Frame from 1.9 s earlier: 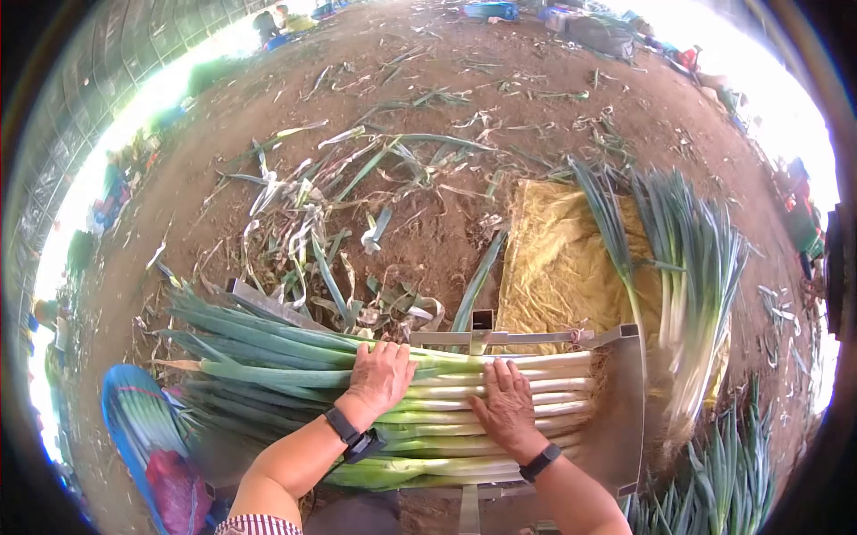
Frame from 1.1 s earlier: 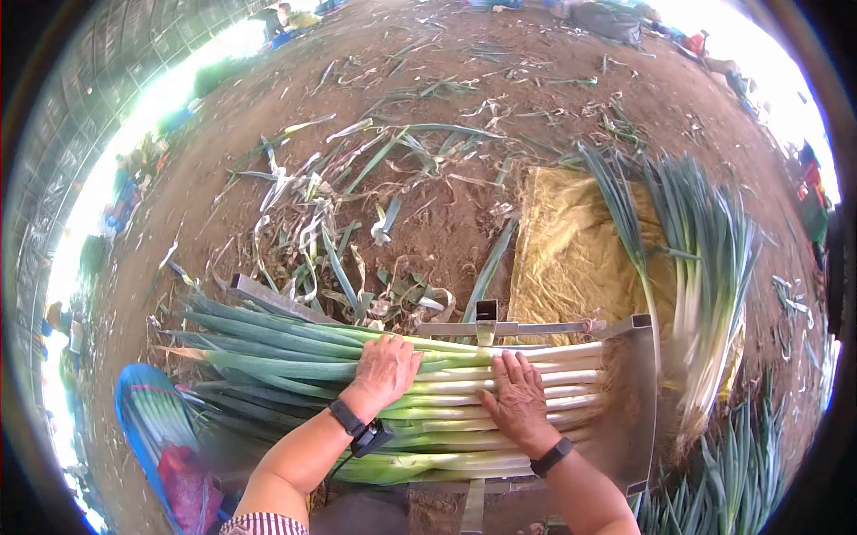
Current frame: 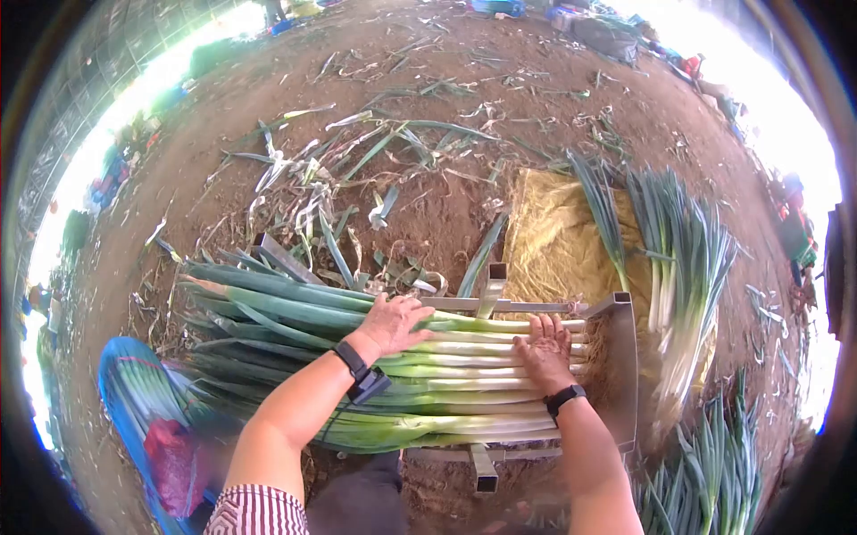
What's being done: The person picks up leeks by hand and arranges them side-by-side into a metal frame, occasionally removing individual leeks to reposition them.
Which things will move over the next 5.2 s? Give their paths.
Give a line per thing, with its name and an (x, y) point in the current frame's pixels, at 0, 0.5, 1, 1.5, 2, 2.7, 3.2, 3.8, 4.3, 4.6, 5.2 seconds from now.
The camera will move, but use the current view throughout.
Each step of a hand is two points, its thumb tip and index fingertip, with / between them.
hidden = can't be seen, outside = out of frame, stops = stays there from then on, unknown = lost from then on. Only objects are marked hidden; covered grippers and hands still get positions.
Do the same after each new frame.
leek with blue-green leaves: hidden hidden hidden hidden hidden hidden hidden outside outside (666, 480) (666, 480)
left hand: (429, 329)/(428, 310) (429, 333)/(430, 311) (413, 320)/(409, 303) (422, 332)/(421, 304) (448, 372)/(454, 346) (395, 388)/(397, 371) (382, 383)/(375, 372) (340, 446)/(345, 436) (312, 476)/(315, 469) (345, 477)/(349, 470) outside
right hand: (516, 344)/(534, 318) (516, 344)/(534, 319) (516, 342)/(537, 316) (522, 335)/(528, 322) (512, 338)/(513, 324) (511, 386)/(503, 383) outside/(707, 528) unknown

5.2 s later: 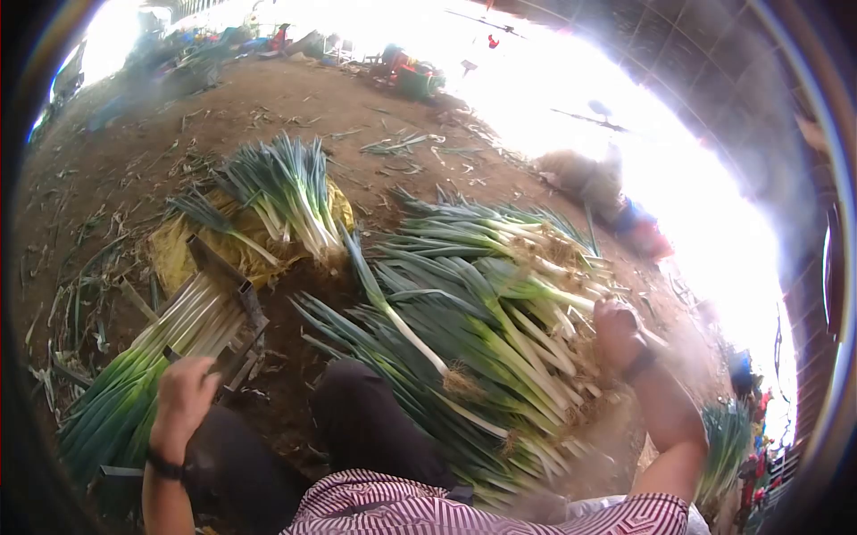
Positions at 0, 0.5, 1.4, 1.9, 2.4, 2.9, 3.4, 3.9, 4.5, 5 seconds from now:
long leek with bright green leaves: (536, 286) (613, 239) (63, 349) (115, 359) (120, 349) (122, 355) (129, 358) (130, 356) (126, 347) (128, 346)
left hand: (213, 381)/(209, 366) (504, 333)/(500, 258) (48, 367)/(49, 362) (104, 366)/(105, 363) (108, 359)/(109, 352) (115, 366)/(113, 353) (125, 363)/(121, 357) (126, 360)/(123, 356) stops
right hand: (605, 318)/(606, 311) (744, 225)/(749, 212) (183, 252)/(189, 249) (202, 264)/(207, 267) (199, 264)/(200, 262) (204, 276)/(205, 271) (213, 273)/(215, 274) (211, 277)/(213, 278) (202, 290)/(199, 279) (196, 294)/(197, 286)

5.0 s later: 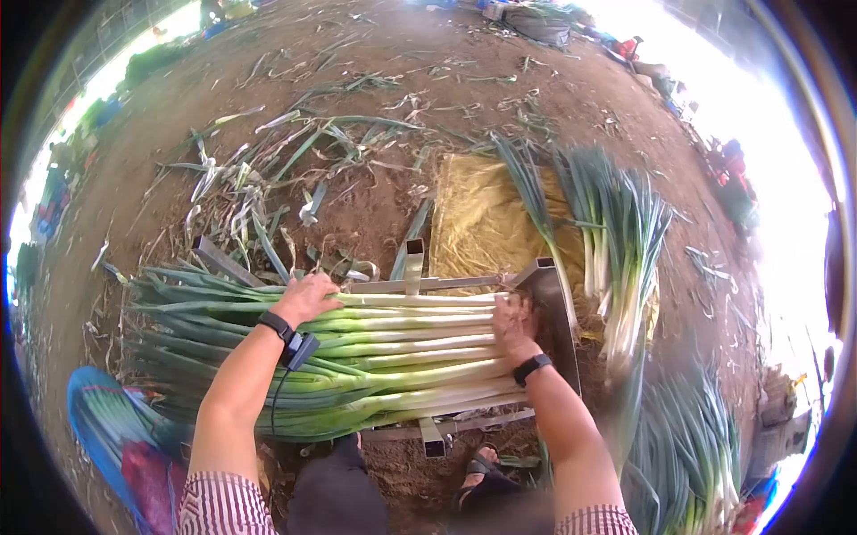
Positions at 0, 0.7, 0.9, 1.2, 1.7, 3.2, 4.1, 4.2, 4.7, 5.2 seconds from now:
left hand: (339, 305)/(336, 292) (348, 305)/(342, 295) (348, 304)/(341, 293) (399, 348)/(395, 332) (423, 416)/(438, 397) (470, 361)/(489, 344) (477, 354)/(491, 335) (492, 333)/(502, 317) (502, 319)/(507, 309) (504, 323)/(505, 310)
right hand: (489, 312)/(495, 302) (476, 306)/(480, 294) (475, 349)/(486, 320) (473, 356)/(484, 326) (489, 411)/(479, 395) (491, 381)/(506, 357) (504, 350)/(521, 330) (506, 344)/(517, 329) (521, 315)/(523, 312) (522, 339)/(524, 332)

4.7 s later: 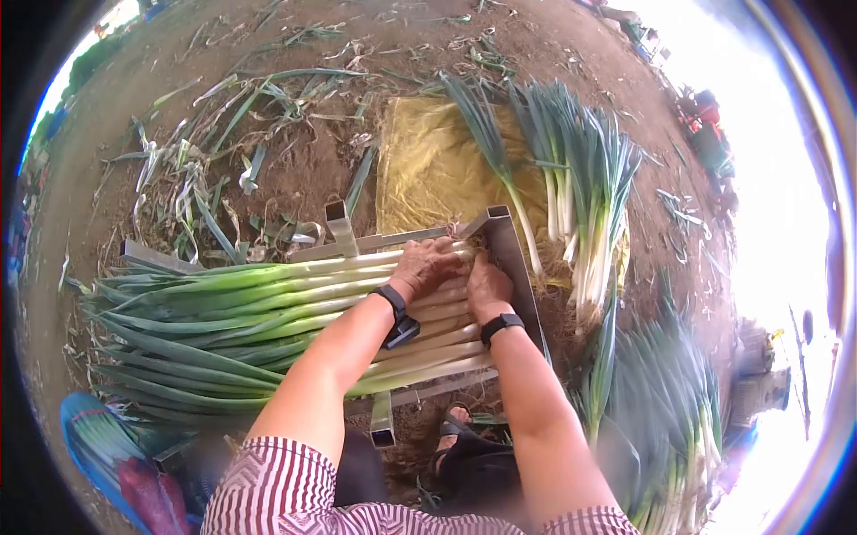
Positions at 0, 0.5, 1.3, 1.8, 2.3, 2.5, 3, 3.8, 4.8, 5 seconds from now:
thick leeks with fanned leaves: (359, 387) (359, 387) (359, 387) (359, 387) (324, 391) (321, 388) (326, 400) (330, 385) (309, 365) (309, 365)
left hand: (455, 275)/(459, 264) (457, 280)/(457, 265) (447, 287)/(458, 262) (365, 317)/(363, 274) (337, 384)/(340, 358) (319, 404)/(319, 380) (323, 412)/(316, 393) (321, 397)/(316, 368) (338, 393)/(333, 360) (336, 385)/(335, 358)
right hand: (476, 268)/(478, 264) (480, 295)/(481, 287) (470, 288)/(475, 283) (389, 387)/(379, 341) (424, 381)/(398, 368) (416, 373)/(397, 361) (417, 397)/(408, 386) (423, 363)/(423, 355) (418, 376)/(419, 339) (419, 377)/(421, 341)

